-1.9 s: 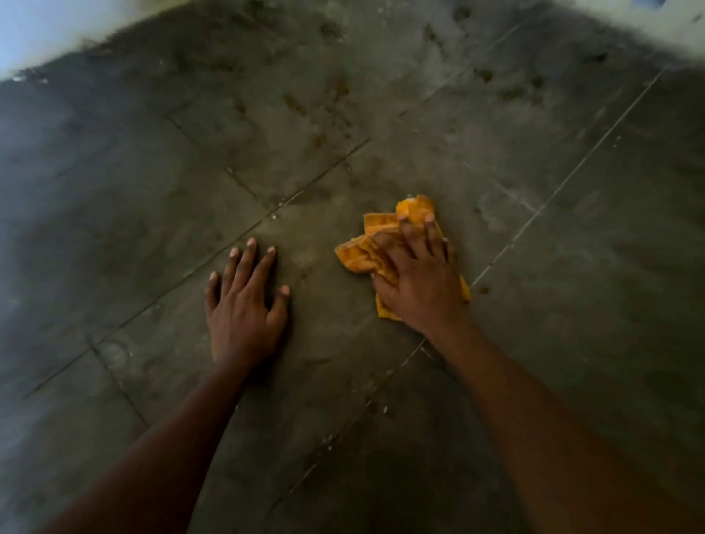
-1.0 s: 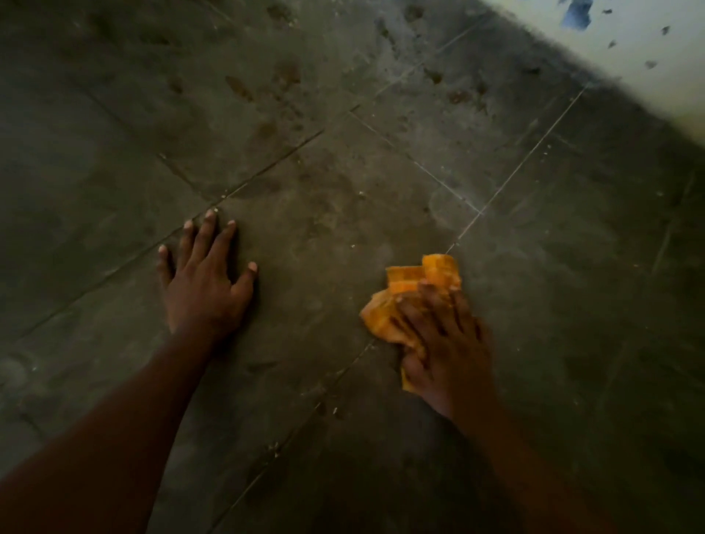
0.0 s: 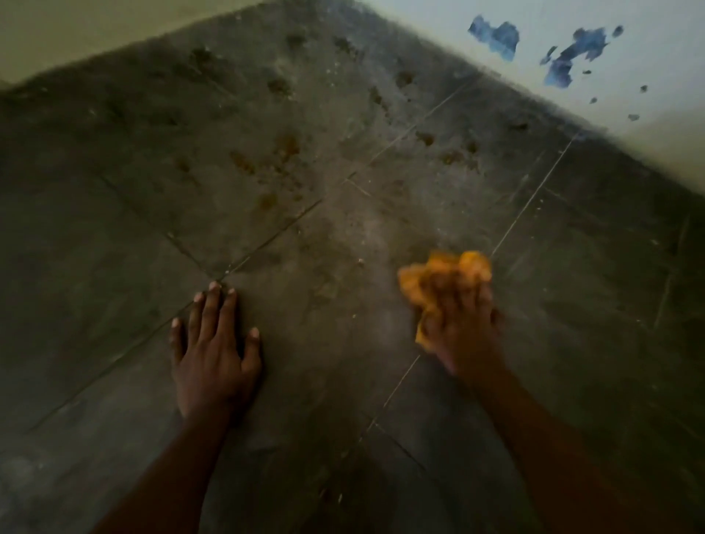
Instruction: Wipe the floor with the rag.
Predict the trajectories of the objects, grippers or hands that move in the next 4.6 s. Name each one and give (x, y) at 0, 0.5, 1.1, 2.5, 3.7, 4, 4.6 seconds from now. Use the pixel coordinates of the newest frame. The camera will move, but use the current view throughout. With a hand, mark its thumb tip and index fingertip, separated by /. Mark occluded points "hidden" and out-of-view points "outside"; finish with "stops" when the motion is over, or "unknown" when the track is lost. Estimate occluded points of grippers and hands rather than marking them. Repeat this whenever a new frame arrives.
orange rag: (447, 291) (419, 241) (357, 202) (241, 185) (192, 96) (134, 108) (88, 80)
left hand: (254, 328)/(229, 287) (255, 302)/(214, 259) (241, 282)/(200, 247) (127, 169)/(108, 145) (92, 177)/(62, 155) stops
right hand: (430, 312)/(440, 278) (392, 253)/(405, 228) (326, 218)/(344, 193) (229, 215)/(227, 184) (159, 111)/(171, 92) (145, 132)/(122, 113) (80, 104)/(71, 85)

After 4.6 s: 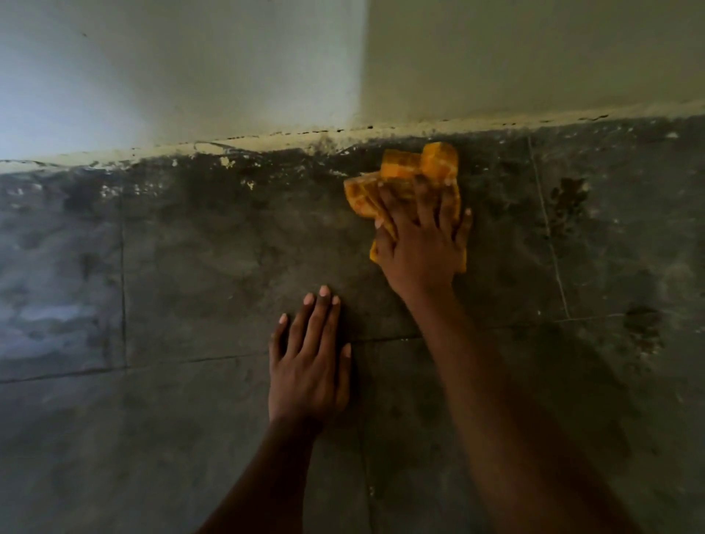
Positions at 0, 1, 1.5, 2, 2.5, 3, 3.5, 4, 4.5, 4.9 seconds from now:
orange rag: (410, 198) (487, 169) (536, 227) (547, 292) (649, 403) (642, 473) outside outside outside outside
left hand: (340, 347)/(327, 302) (342, 346)/(329, 303) (342, 348)/(329, 304) (347, 350)/(333, 302) (449, 432)/(418, 362) outside/(473, 475) outside/(492, 513) outside/(489, 515) outside outside
right hand: (382, 228)/(387, 190) (445, 187)/(467, 157) (500, 250)/(522, 218) (510, 326)/(518, 288) (599, 413)/(622, 379) (584, 500)/(597, 457) outside outside outside outside

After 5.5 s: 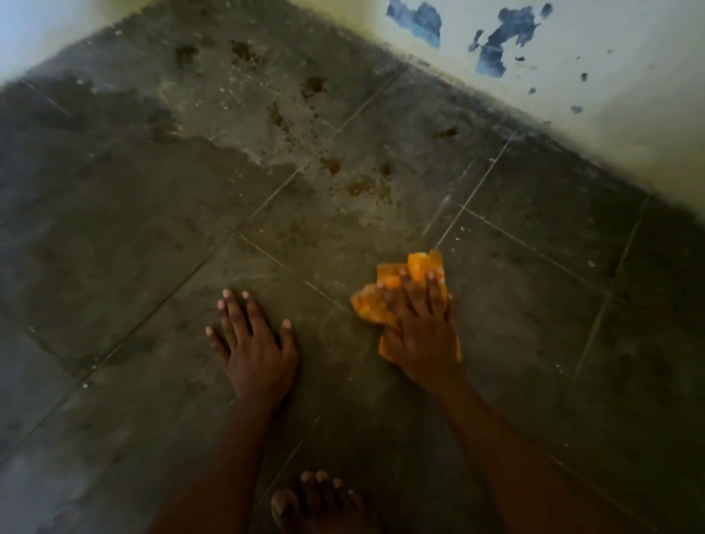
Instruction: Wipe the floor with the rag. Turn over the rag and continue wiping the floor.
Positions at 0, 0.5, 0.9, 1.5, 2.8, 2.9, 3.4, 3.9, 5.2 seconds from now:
orange rag: (410, 299) (448, 326) (474, 316) (411, 313) (293, 241) (298, 234) (324, 252) (321, 238) (418, 205)
left hand: (283, 323)/(243, 297) (315, 317)/(283, 286) (338, 318)/(309, 285) (328, 311)/(310, 280) (236, 181)/(254, 195) (248, 180)/(264, 188) (278, 195)/(283, 197) (285, 221)/(278, 192) (340, 197)/(332, 186)
right hand: (386, 330)/(387, 288) (429, 363)/(429, 318) (450, 336)/(462, 299) (396, 328)/(394, 293) (369, 235)/(354, 237) (348, 231)/(350, 215) (327, 238)/(328, 219) (330, 213)/(362, 180) (429, 205)/(441, 189)

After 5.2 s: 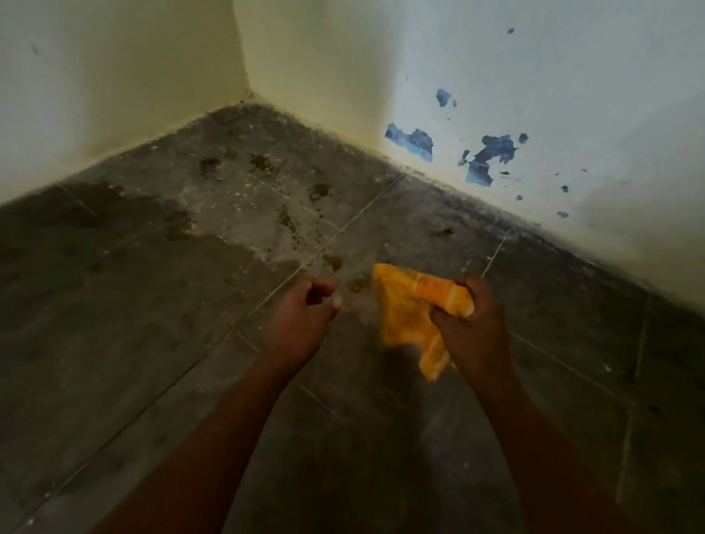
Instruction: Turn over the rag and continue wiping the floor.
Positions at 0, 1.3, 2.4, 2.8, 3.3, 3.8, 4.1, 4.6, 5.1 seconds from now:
orange rag: (419, 312) (354, 292) (408, 270) (436, 319) (461, 314) (420, 273) (358, 290) (309, 245) (262, 215)
left hand: (341, 300)/(333, 287) (255, 266)/(233, 251) (234, 266)/(226, 256) (241, 267)/(224, 255) (289, 278)/(262, 263) (288, 280)/(262, 266) (263, 277)/(251, 260) (177, 265)/(156, 246) (163, 267)/(142, 252)
right hand: (431, 311)/(441, 297) (319, 310)/(334, 273) (374, 259)/(406, 245) (406, 337)/(418, 302) (430, 322)/(445, 289) (388, 269)/(411, 251) (335, 303)/(343, 272) (284, 252)/(302, 225) (230, 226)/(250, 198)

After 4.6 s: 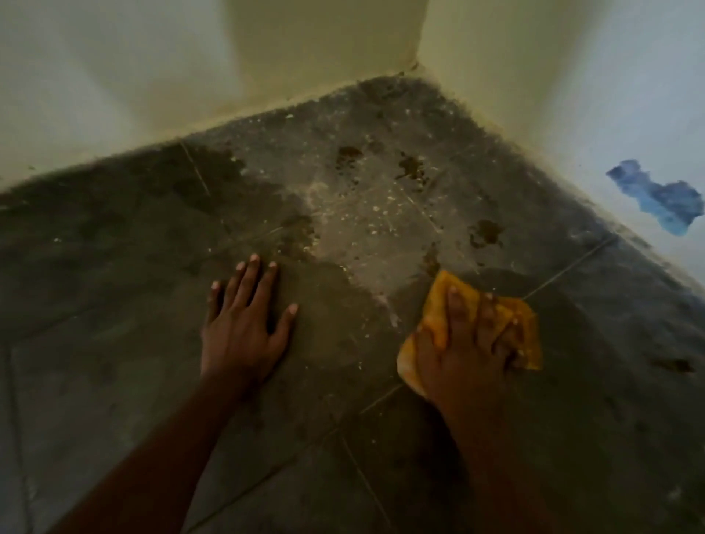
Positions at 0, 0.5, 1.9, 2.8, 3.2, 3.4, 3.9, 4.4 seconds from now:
orange rag: (467, 328) (407, 254) (321, 182) (270, 157) (247, 141) (259, 138) (352, 115) (419, 95)
left hand: (287, 304)/(267, 264) (269, 296)/(249, 263) (234, 227)/(217, 198) (223, 194)/(191, 176) (211, 177)/(192, 154) (209, 175)/(183, 153) (268, 150)/(259, 132) (322, 137)/(304, 115)
right hand: (428, 325)/(461, 290) (361, 257)/(396, 223) (288, 190)/(303, 160) (247, 179)/(243, 149) (212, 157)/(213, 131) (245, 155)/(238, 128) (322, 124)/(336, 94) (384, 94)/(413, 76)

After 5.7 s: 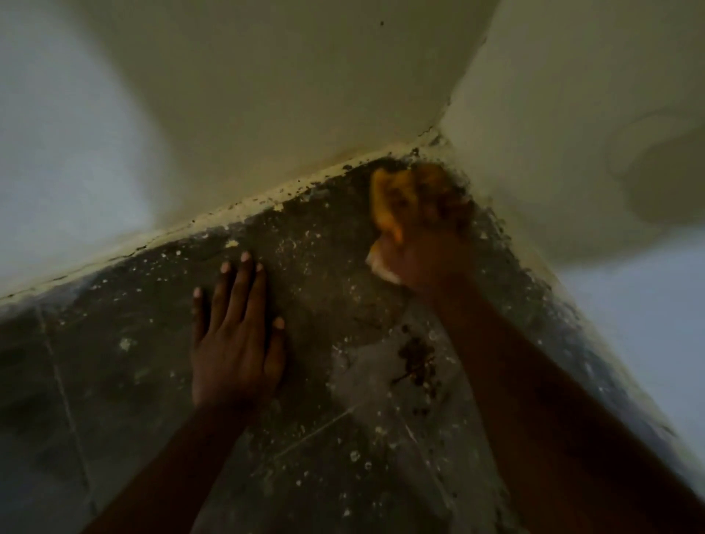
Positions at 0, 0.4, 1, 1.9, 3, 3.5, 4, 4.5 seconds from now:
orange rag: (416, 215) (382, 316) (497, 330) (424, 354) (539, 472) (537, 446) outside outside
left hand: (277, 319)/(256, 268) (299, 376)/(274, 323) (336, 494)/(311, 423) (337, 493)/(312, 422) (333, 488)/(311, 418) (342, 492)/(313, 416) outside/(395, 511) outside/(453, 529)
right hand: (381, 232)/(395, 178) (354, 354)/(359, 293) (450, 346)/(478, 290) (402, 383)/(404, 327) (499, 483)/(521, 426) (494, 457)/(515, 403) outside/(546, 529) outside/(631, 509)

